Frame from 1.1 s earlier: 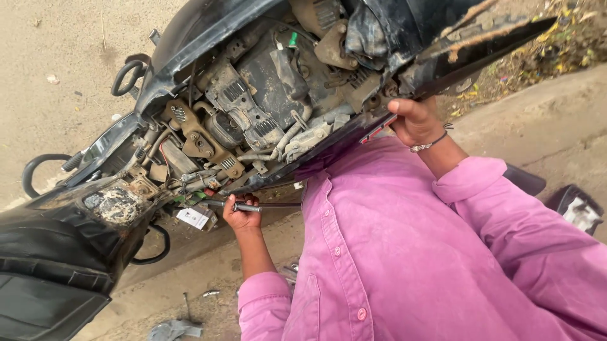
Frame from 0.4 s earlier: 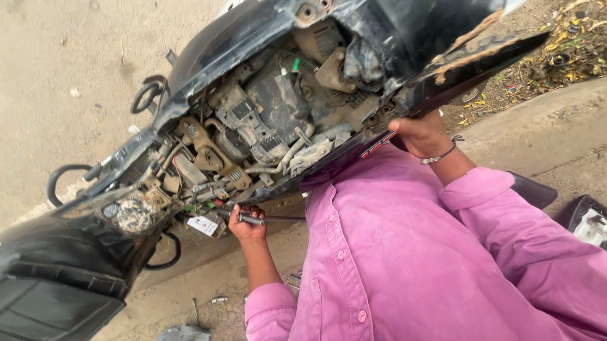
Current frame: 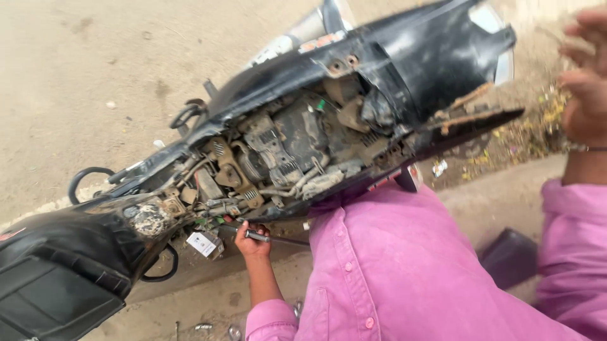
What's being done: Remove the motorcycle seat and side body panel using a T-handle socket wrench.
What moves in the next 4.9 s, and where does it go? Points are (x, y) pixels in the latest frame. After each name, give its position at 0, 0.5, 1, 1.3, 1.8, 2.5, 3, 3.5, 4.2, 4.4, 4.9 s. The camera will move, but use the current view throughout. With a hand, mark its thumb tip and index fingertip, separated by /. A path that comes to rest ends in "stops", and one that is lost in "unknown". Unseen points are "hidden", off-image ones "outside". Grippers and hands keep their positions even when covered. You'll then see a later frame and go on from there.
silver T-handle socket wrench: (254, 235) (256, 247) (296, 255) (290, 257) (288, 252) (255, 265) (220, 254) (309, 191) (364, 268) (367, 277) (408, 303)
left hand: (244, 221)/(248, 226) (254, 239)/(252, 225) (299, 253)/(300, 239) (292, 253)/(293, 240) (293, 252)/(293, 237) (266, 273)/(265, 266) (236, 284)/(225, 268) (344, 215)/(343, 199) (320, 243)/(329, 222) (327, 231)/(341, 226) (377, 268)/(388, 261)
right hand: (565, 73)/(577, 33) (310, 93)/(278, 45) (329, 56)/(295, 23) (333, 53)/(294, 31) (312, 63)/(279, 45) (264, 98)/(245, 65) (249, 204)/(233, 164) (324, 213)/(332, 200) (448, 228)/(431, 239) (447, 225)/(434, 235) (473, 294)/(476, 280)

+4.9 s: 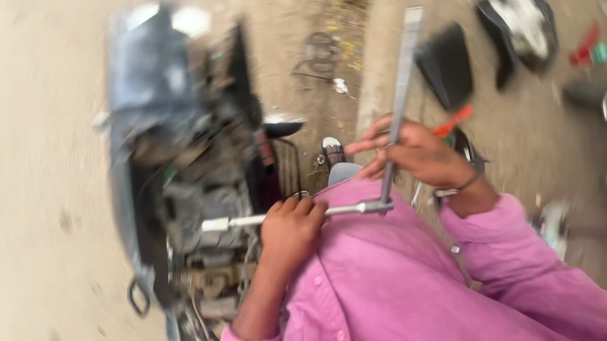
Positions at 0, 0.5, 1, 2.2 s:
silver T-handle socket wrench: (375, 206) (374, 131) (392, 96) (379, 78)
green-handled screwdriver: hidden (475, 45) (475, 45) (394, 16)
left hand: (330, 218)/(327, 204) (344, 120)/(346, 110) (323, 69)/(331, 44) (223, 122)/(217, 116)
right hand: (382, 141)/(373, 131) (365, 112)/(359, 103) (391, 93)/(397, 87) (369, 63)/(370, 65)

